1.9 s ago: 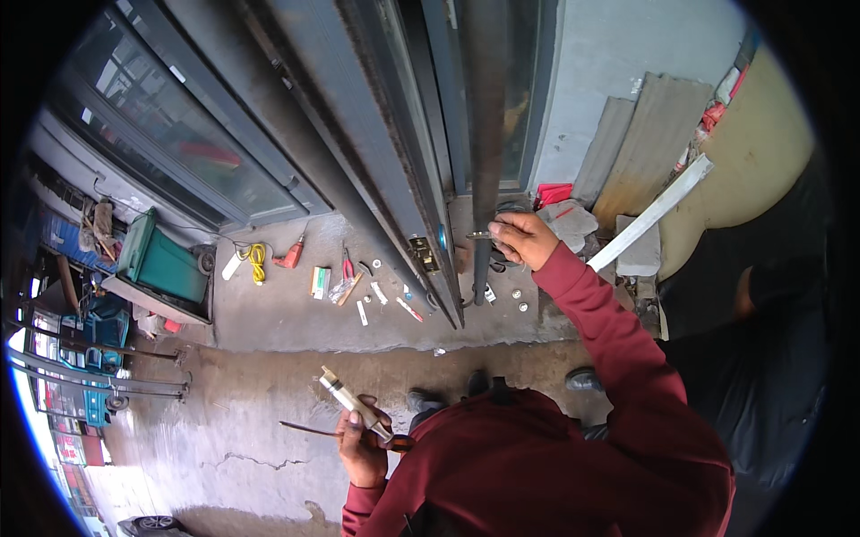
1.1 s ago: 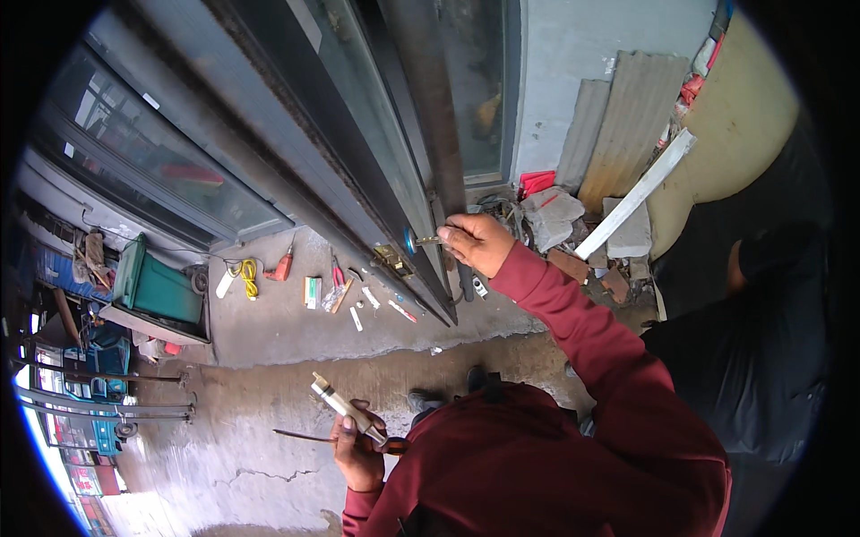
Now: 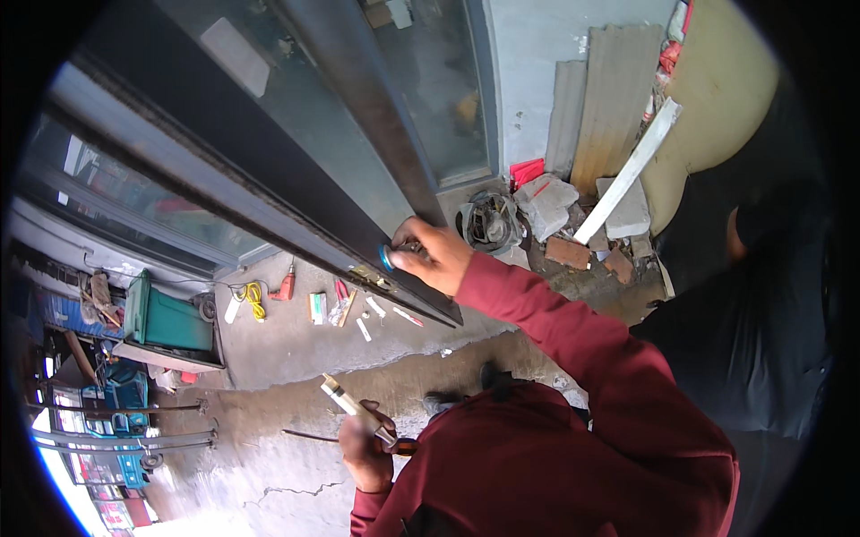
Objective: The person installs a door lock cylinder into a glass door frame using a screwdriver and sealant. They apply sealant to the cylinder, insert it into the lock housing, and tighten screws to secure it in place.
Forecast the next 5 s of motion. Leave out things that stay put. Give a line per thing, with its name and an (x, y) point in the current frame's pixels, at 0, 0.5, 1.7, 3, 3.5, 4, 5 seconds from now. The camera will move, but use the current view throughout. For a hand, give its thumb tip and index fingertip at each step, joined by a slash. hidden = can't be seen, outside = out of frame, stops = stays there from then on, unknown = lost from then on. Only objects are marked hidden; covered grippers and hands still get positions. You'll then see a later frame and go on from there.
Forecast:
bunch of metal keys: (402, 250) (416, 250) (410, 247) (410, 252) (407, 255) (408, 255) (418, 254)
right hand: (397, 253)/(403, 247) (402, 238)/(423, 250) (408, 246)/(415, 256) (407, 234)/(411, 258) (399, 241)/(416, 251) (402, 245)/(410, 264) (428, 246)/(427, 265)

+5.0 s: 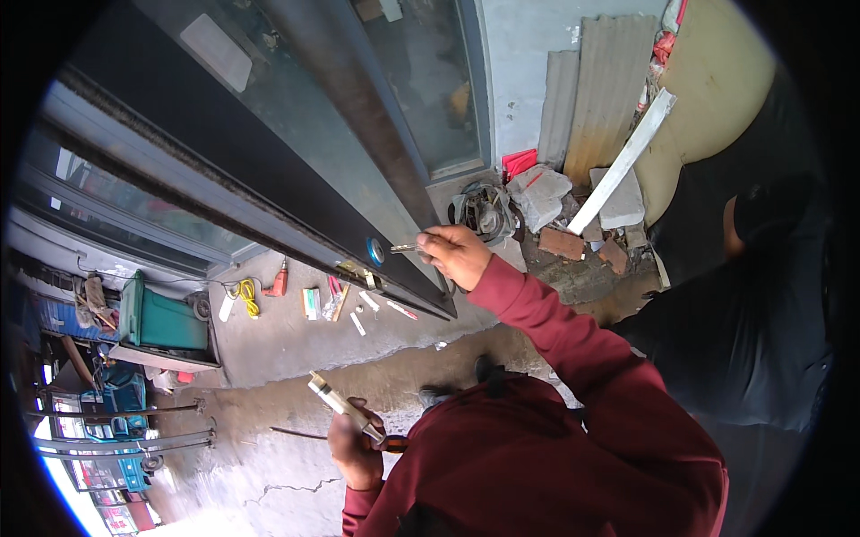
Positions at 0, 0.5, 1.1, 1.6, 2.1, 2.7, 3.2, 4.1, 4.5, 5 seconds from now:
bunch of metal keys: (407, 247) (398, 248) (393, 253) (397, 249) (394, 249) (403, 251) (403, 245) (408, 240) (406, 241) (432, 236)
left hand: (336, 416)/(360, 402) (338, 419)/(360, 404) (344, 415)/(365, 400) (344, 416)/(364, 401) (345, 417)/(365, 400) (346, 415)/(366, 399) (347, 415)/(366, 400) (350, 416)/(368, 402) (350, 416)/(370, 401) (359, 408)/(377, 392)
right hand: (417, 239)/(417, 258) (405, 238)/(413, 258) (382, 237)/(390, 265) (390, 226)/(402, 254) (389, 242)/(400, 245) (394, 243)/(407, 263) (395, 252)/(407, 247) (404, 245)/(410, 235) (401, 238)/(409, 256) (437, 211)/(427, 238)

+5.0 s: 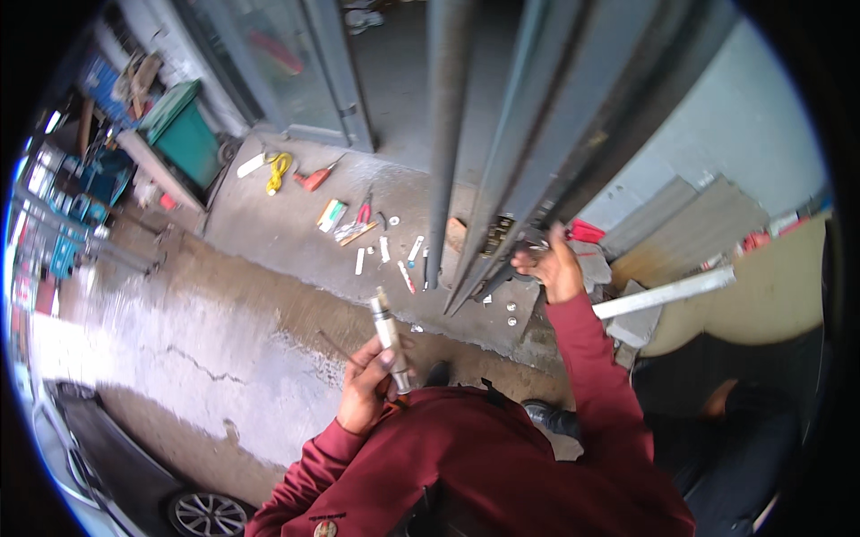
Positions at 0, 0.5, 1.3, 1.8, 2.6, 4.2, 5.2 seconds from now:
plastic sealant syringe: (388, 340) (388, 307) (263, 247) (303, 243) (354, 255) (455, 283) (425, 249)
orange-handled screwdriver: (360, 367) (371, 342) (394, 319) (388, 326) (427, 282) (403, 271) (403, 271)
left hand: (388, 349)/(408, 344) (378, 314)/(401, 306) (265, 249)/(277, 249) (311, 263)/(311, 264) (352, 274)/(350, 270) (378, 271)/(375, 268) (356, 305)/(357, 309)
right hand: (558, 230)/(527, 243) (428, 369)/(416, 349) (395, 336)/(404, 341) (382, 336)/(383, 345) (419, 287)/(423, 287) (447, 287)/(457, 284) (354, 311)/(354, 312)

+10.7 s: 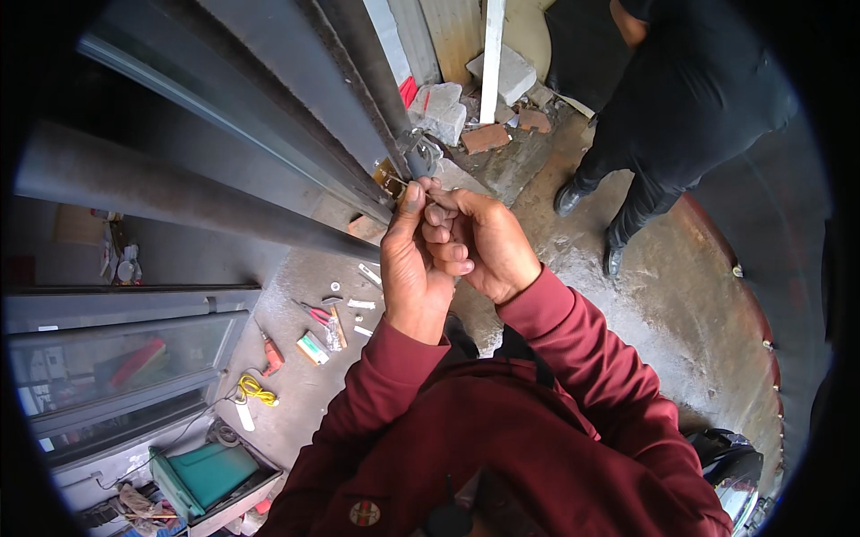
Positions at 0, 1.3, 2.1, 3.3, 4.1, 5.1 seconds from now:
left hand: (409, 192)/(425, 188) (403, 189)/(419, 182) (403, 191)/(421, 184) (395, 199)/(412, 187) (406, 195)/(425, 188) (430, 183)/(447, 196)
right hand: (445, 189)/(442, 221) (439, 212)/(453, 201) (431, 203)/(449, 204) (427, 204)/(427, 210) (441, 196)/(438, 220) (468, 179)/(459, 199)

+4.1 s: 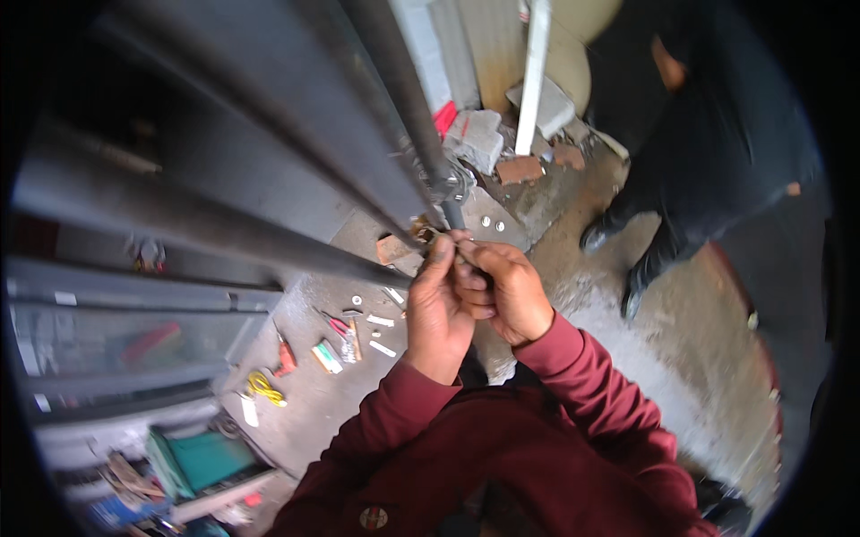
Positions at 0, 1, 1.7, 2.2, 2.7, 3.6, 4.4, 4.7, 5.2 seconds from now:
long silver screw: (438, 232) hidden hidden hidden (483, 244) (479, 400) (371, 449) (408, 424) hidden
left hand: (439, 241)/(457, 235) (462, 236)/(477, 252) (486, 242)/(489, 224) (475, 239)/(495, 228) (485, 257)/(500, 249) (469, 398)/(471, 399) (366, 445)/(366, 445) (368, 418)/(371, 420) (384, 366)/(378, 363)
right hand: (471, 246)/(466, 269) (499, 237)/(488, 256) (488, 247)/(506, 245) (489, 252)/(506, 251) (511, 256)/(505, 279) (492, 401)/(503, 406) (374, 447)/(380, 448) (409, 426)/(411, 429) (457, 413)/(459, 410)

